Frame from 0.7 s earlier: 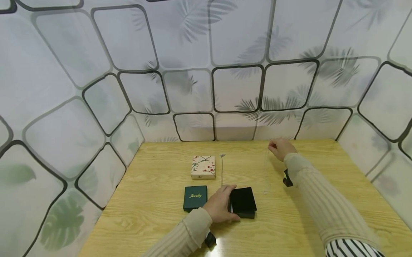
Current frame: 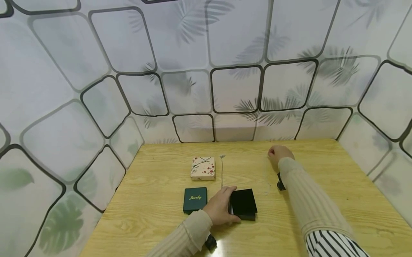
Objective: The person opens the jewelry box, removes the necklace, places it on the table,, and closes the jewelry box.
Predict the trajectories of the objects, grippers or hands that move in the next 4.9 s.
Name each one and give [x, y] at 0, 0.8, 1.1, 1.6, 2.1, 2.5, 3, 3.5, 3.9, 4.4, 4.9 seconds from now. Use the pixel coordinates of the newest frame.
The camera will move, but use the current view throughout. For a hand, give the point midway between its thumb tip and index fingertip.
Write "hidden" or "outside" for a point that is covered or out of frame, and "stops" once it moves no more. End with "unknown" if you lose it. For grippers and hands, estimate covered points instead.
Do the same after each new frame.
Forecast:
right hand: [268, 154] [267, 153] [270, 152] [273, 151] [261, 174] [252, 195] [249, 199] stops

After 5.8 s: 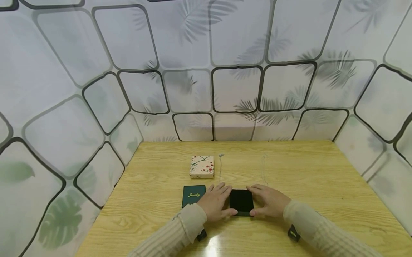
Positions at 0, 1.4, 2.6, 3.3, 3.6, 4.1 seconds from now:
green jewelry box lid: [193, 196] [196, 197] [214, 194] [234, 197] [237, 198] [239, 199]
left hand: [234, 198] [195, 196] [213, 194] [232, 198] [234, 198] [237, 198]

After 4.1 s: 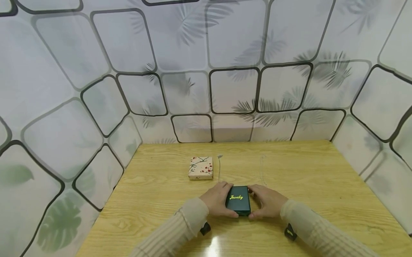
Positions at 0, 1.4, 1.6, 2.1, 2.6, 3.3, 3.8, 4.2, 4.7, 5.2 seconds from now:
green jewelry box lid: [238, 199] [238, 201] [238, 201] [237, 202] [237, 200] [241, 187] [245, 173] [247, 168] stops
green jewelry box base: [241, 211] [239, 212] [239, 212] [239, 212] [239, 212] [242, 198] [245, 184] [247, 178] stops
left hand: [236, 198] [234, 201] [234, 201] [230, 200] [230, 201] [233, 187] [237, 173] [240, 167] [241, 166] unknown
right hand: [246, 200] [245, 201] [246, 202] [245, 200] [245, 201] [249, 188] [252, 174] [254, 169] stops

